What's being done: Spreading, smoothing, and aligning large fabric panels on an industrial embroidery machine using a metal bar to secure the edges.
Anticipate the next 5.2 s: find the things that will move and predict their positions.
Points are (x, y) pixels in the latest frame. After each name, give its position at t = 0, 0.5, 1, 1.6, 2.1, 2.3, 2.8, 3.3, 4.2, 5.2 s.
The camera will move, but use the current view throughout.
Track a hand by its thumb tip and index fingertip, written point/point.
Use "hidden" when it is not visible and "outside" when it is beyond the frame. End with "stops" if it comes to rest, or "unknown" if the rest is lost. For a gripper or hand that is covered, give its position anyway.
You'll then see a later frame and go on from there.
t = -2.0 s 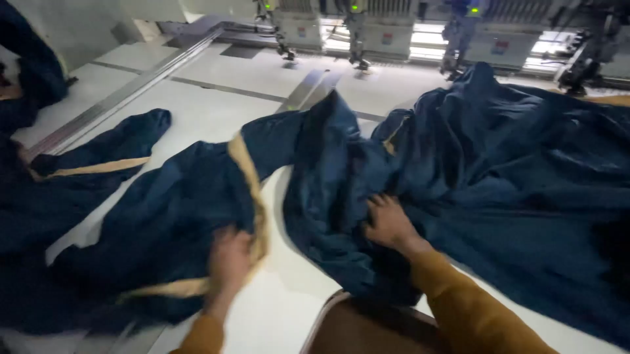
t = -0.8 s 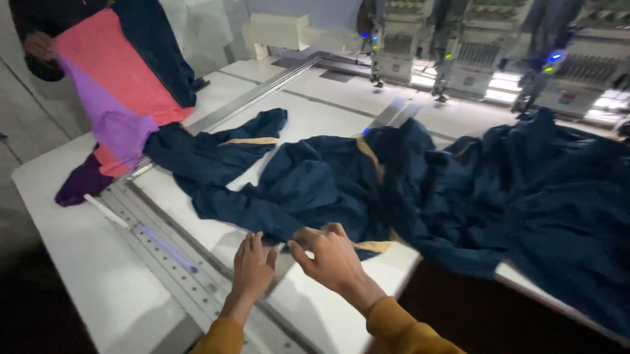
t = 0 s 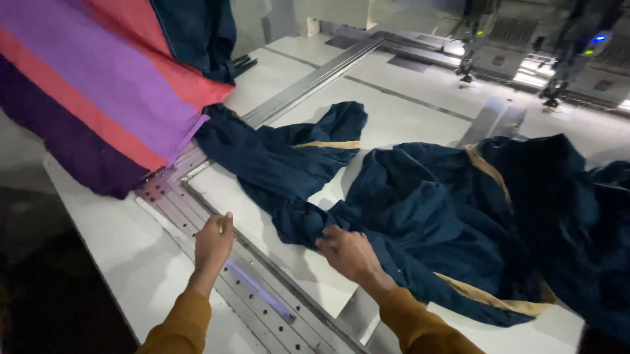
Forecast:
navy fabric panel with pink and purple end: (133, 64) (133, 64) (133, 64) (244, 142) (290, 164) (322, 173) (451, 212) outside outside outside
navy fabric panel with black end: (482, 221) (468, 218) (478, 218) outside outside outside outside outside outside (404, 173)
left hand: (232, 212)/(224, 221) (227, 205)/(229, 212) (250, 198)/(265, 209) (205, 194)/(204, 206) (391, 256)/(387, 258) (426, 267)/(425, 245) (391, 239)/(395, 224) outside outside (348, 202)/(347, 183)
right hand: (319, 243)/(323, 236) (295, 227)/(301, 244) (308, 225)/(315, 243) (353, 218)/(349, 223) (375, 214)/(367, 213) (429, 235)/(420, 224) outside outside outside outside

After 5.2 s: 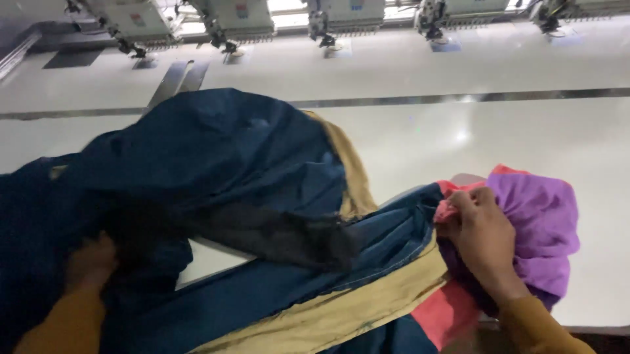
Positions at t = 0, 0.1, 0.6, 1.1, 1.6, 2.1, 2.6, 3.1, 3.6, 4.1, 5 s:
navy fabric panel with pink and purple end: (379, 270) (370, 274) (346, 285) (296, 257) (517, 153) (581, 224) outside outside outside outside outside
navy fabric panel with black end: (187, 177) (179, 184) (194, 149) (194, 149) (194, 149) (194, 149) hidden hidden hidden hidden hidden
left hand: (114, 259)/(105, 237) (117, 244)/(118, 253) outside/(293, 308) (382, 202)/(386, 180) (628, 73)/outside outside outside outside outside outside outside
right hand: (440, 223)/(452, 201) (420, 218)/(433, 194) (364, 224)/(348, 202) (471, 217)/(441, 165) outside outside outside outside outside outside outside

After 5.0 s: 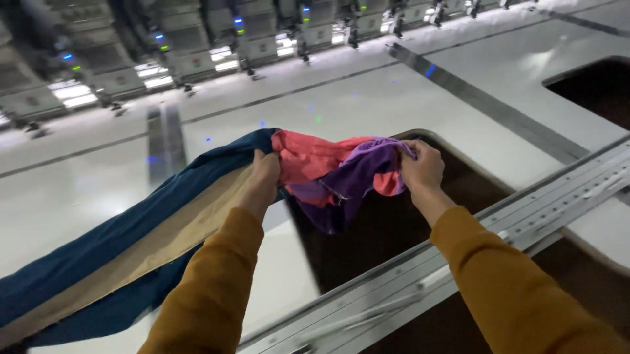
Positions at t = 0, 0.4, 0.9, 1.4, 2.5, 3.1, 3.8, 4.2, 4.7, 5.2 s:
navy fabric panel with pink and purple end: (212, 187) (183, 179) (238, 157) (365, 111) (375, 103) (406, 114) (472, 87) (500, 76) stops
left hand: (275, 156)/(269, 148) (260, 158)/(255, 149) (295, 137)/(287, 132) (394, 111)/(391, 113) (399, 83)/(380, 85) (412, 96)/(396, 98) (478, 88)/(468, 88) (520, 67)/(506, 68) (528, 59)/(515, 63) (516, 64)/(505, 69)
right hand: (399, 149)/(397, 147) (391, 171)/(385, 162) (422, 163)/(414, 153) (511, 99)/(499, 91) (532, 102)/(522, 95) (564, 117)/(555, 110) (572, 98)/(564, 93) (581, 86)/(574, 82) (577, 69)/(572, 67) (562, 55)/(555, 52)

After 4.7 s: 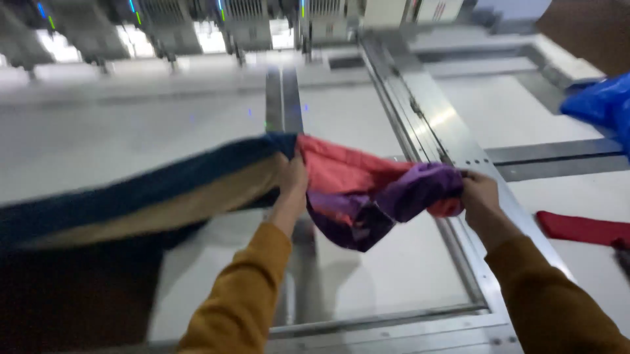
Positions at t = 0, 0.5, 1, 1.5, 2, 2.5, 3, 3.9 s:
navy fabric panel with pink and purple end: (236, 177) (248, 171) (247, 192) (209, 216) (201, 242) (225, 224) (267, 215) (265, 159)
left hand: (295, 147)/(282, 147) (298, 143)/(290, 147) (296, 198)/(277, 194) (280, 221)/(273, 215) (290, 259)/(275, 220) (234, 256)/(237, 237) (241, 233)/(251, 208) (265, 229)/(272, 207)
right hand: (454, 182)/(448, 170) (446, 126)/(437, 115) (348, 214)/(340, 177) (343, 216)/(337, 210) (339, 205)/(342, 195) (416, 179)/(416, 158) (477, 180)/(464, 181) (423, 76)/(435, 50)

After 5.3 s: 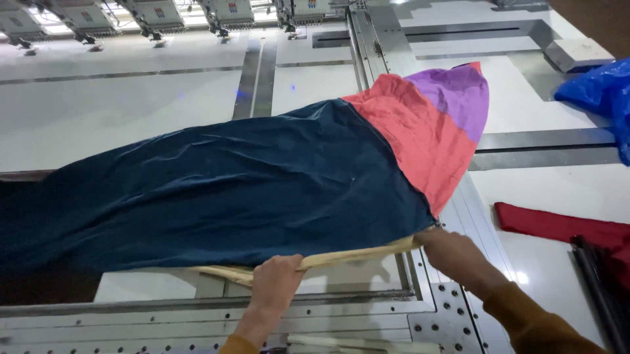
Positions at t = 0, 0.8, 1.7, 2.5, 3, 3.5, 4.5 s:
navy fabric panel with pink and purple end: (276, 187) (290, 186) (275, 211) stops
pale metal clamp bar: (359, 344) (359, 344) (359, 344) (359, 344) (359, 344) (356, 343) (368, 326)
left hand: (303, 269)/(298, 275) (248, 171)/(250, 174) (251, 313)/(270, 299) (340, 266)/(342, 246) (353, 317)/(353, 304) (357, 329)/(357, 328) (349, 328)/(340, 329)
right hand: (436, 244)/(409, 242) (432, 203)/(434, 199) (437, 312)/(417, 287) (448, 337)/(423, 307) (448, 337)/(427, 310) outside/(370, 338) (410, 339)/(396, 304)

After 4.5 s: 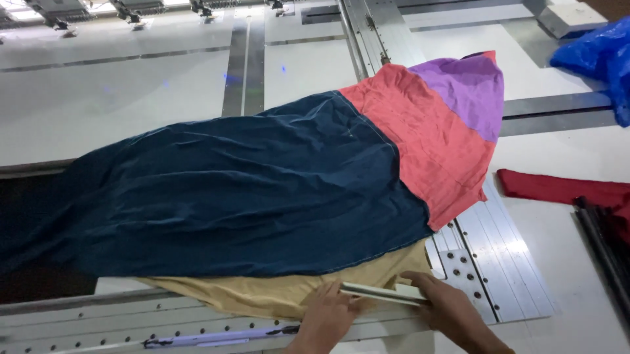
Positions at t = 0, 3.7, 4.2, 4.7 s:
navy fabric panel with pink and purple end: (276, 192) (295, 162) (298, 181) (301, 203)
pale metal clamp bar: (386, 294) (382, 118) (372, 115) (362, 112)
left hand: (358, 304)/(349, 306) (306, 170)/(311, 164) unknown
right hand: (420, 310)/(403, 278) (425, 190)/(417, 178) unknown

